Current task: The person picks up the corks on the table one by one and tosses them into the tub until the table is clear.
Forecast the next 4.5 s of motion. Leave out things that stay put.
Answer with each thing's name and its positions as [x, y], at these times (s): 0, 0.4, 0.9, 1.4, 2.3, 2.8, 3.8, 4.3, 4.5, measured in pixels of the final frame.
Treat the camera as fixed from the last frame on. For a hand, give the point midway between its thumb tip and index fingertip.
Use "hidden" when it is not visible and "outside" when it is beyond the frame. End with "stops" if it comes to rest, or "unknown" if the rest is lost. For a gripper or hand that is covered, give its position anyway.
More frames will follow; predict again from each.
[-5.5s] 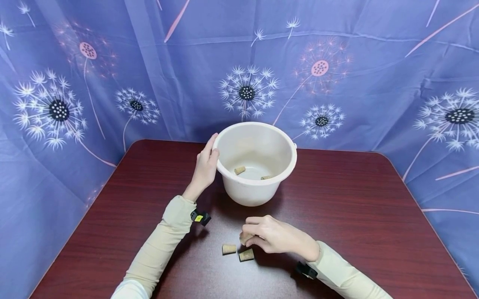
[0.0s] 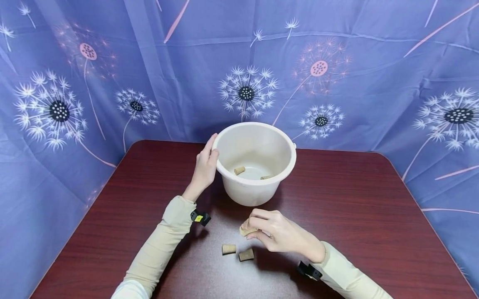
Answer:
tan cork: [247, 230] [248, 228] [248, 228] [248, 227] [249, 225] [250, 224] [253, 221] stops
right hand: [247, 237] [248, 235] [248, 233] [248, 232] [249, 231] [250, 230] [251, 225] [253, 224] [255, 223]

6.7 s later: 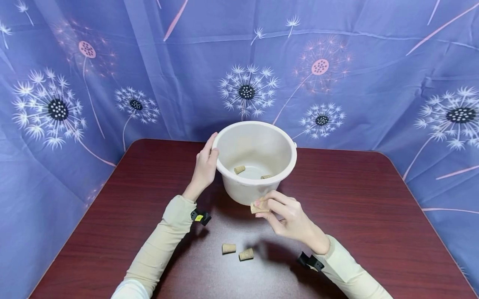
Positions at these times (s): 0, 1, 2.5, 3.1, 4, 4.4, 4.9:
tan cork: [259, 208] [261, 204] [266, 193] [267, 190] [269, 183] [269, 182] [270, 178]
right hand: [259, 212] [260, 206] [265, 196] [267, 191] [270, 183] [271, 182] [274, 176]

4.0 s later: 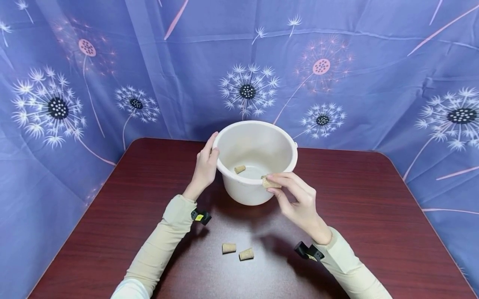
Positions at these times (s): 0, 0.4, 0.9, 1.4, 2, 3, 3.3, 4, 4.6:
tan cork: [270, 183] [270, 182] [271, 178] [270, 175] [273, 169] [273, 162] [274, 161] [269, 168] [264, 174]
right hand: [271, 183] [272, 182] [275, 176] [275, 176] [278, 172] [277, 162] [277, 162] [277, 161] [275, 172]

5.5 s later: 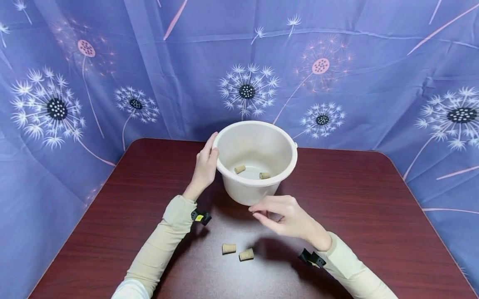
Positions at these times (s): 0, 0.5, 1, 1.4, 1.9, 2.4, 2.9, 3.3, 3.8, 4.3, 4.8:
tan cork: [246, 254] [246, 254] [246, 254] [245, 255] [246, 256] [247, 251] [244, 247] [241, 241] [241, 234] [243, 231] [244, 230]
right hand: [256, 215] [249, 240] [246, 252] [245, 258] [247, 263] [246, 254] [244, 252] [244, 248] [244, 237] [245, 234] [244, 233]

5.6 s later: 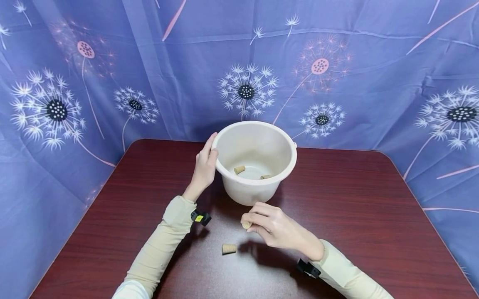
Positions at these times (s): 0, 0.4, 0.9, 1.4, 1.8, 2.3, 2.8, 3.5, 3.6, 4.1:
tan cork: [247, 223] [249, 221] [250, 220] [252, 218] [255, 215] [258, 212] [261, 209] [264, 206] [264, 206] [267, 202]
right hand: [247, 228] [248, 224] [248, 222] [251, 220] [254, 217] [257, 215] [261, 210] [262, 209] [263, 208] [266, 205]

